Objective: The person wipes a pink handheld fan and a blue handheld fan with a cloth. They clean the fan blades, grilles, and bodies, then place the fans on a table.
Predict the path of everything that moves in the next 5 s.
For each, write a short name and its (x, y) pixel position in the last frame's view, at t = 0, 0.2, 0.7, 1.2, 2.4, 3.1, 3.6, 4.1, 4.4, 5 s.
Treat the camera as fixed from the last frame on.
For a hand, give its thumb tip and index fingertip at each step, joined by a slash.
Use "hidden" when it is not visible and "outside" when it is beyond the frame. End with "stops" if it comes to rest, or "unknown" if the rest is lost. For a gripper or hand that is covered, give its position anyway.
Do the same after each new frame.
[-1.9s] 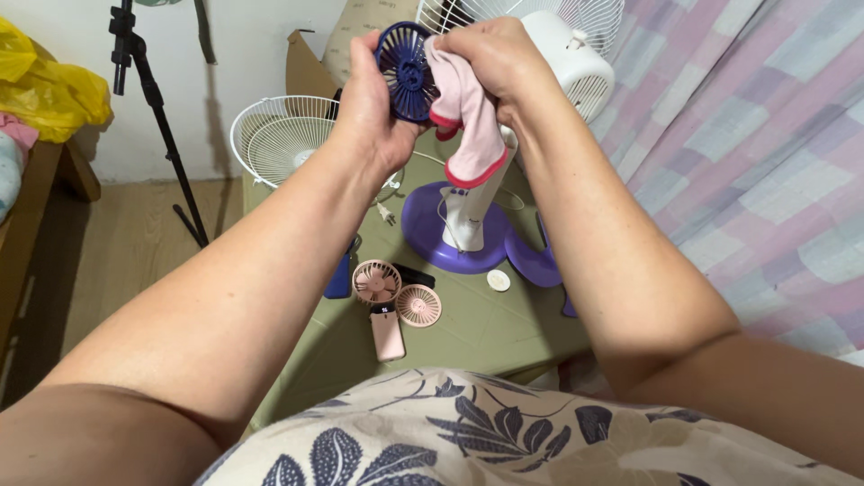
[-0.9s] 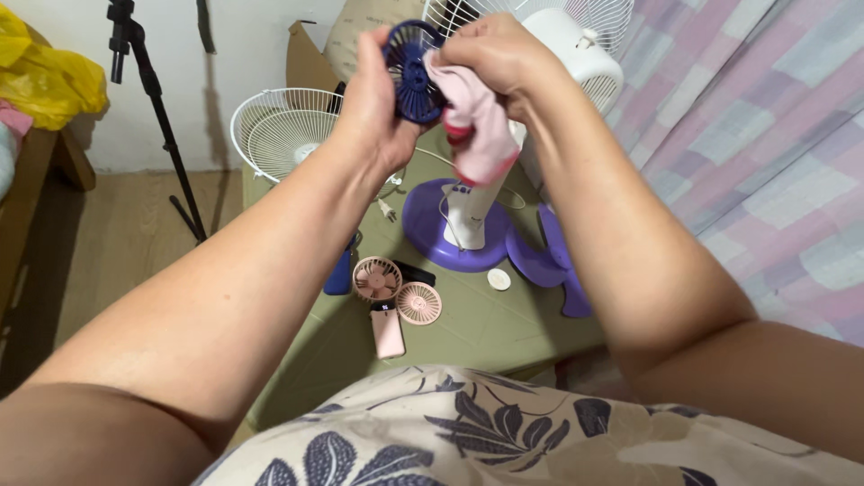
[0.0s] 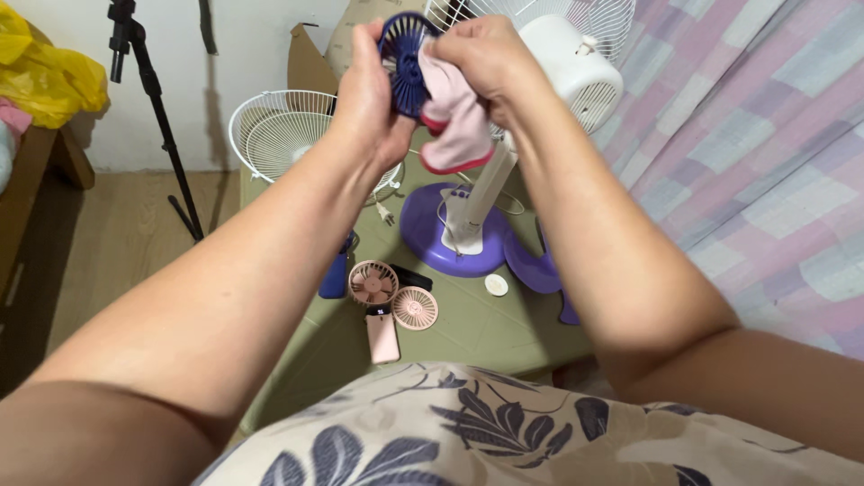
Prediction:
dark blue round fan grille: (408, 65) (404, 55) (402, 56) (407, 75) (406, 77) (403, 74) (402, 68) (395, 79) (391, 82) (385, 82)
pink cloth with red trim: (454, 112) (477, 120) (449, 112) (461, 111) (457, 113) (455, 114) (451, 115) (443, 114) stops
left hand: (371, 20)/(415, 30) (353, 19)/(401, 23) (358, 19)/(400, 19) (377, 13)/(432, 42) (378, 28)/(429, 41) (372, 28)/(427, 42) (376, 11)/(419, 31) (374, 21)/(412, 34) (373, 25)/(405, 41) (361, 22)/(391, 38)
right hand: (425, 45)/(431, 58) (442, 53)/(444, 66) (422, 35)/(423, 49) (423, 52)/(430, 55) (425, 43)/(437, 45) (426, 44)/(431, 54) (417, 43)/(422, 56) (409, 51)/(418, 55) (401, 54)/(413, 59) (400, 62)/(410, 69)

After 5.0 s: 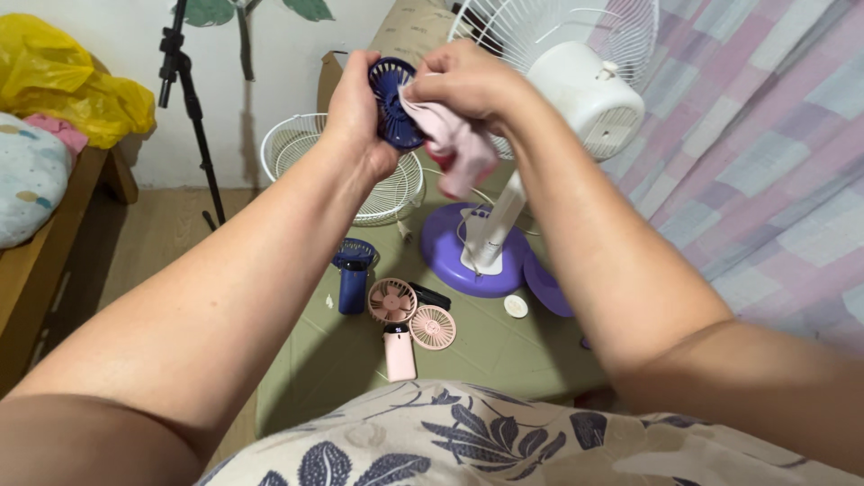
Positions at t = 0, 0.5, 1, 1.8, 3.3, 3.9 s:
left hand: (375, 48)/(403, 62) (378, 43)/(404, 59) (375, 43)/(401, 62) (378, 49)/(403, 57) (395, 61)/(434, 82) (386, 62)/(427, 78)

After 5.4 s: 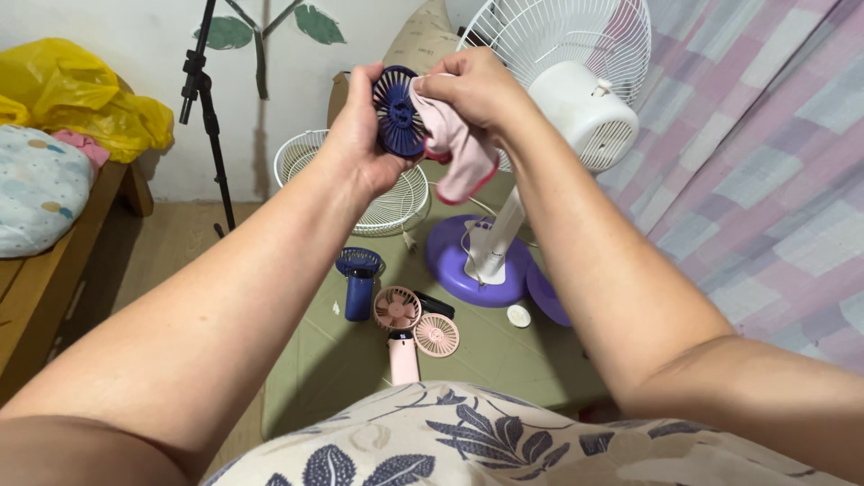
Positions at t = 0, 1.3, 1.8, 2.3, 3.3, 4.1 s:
left hand: (375, 62)/(414, 79) (372, 59)/(392, 61) (365, 56)/(408, 67) (372, 54)/(400, 61) (377, 64)/(404, 75) (372, 60)/(392, 58)
right hand: (421, 85)/(428, 93) (409, 72)/(416, 86) (422, 72)/(426, 84) (413, 78)/(420, 84) (416, 79)/(427, 83) (408, 75)/(419, 76)

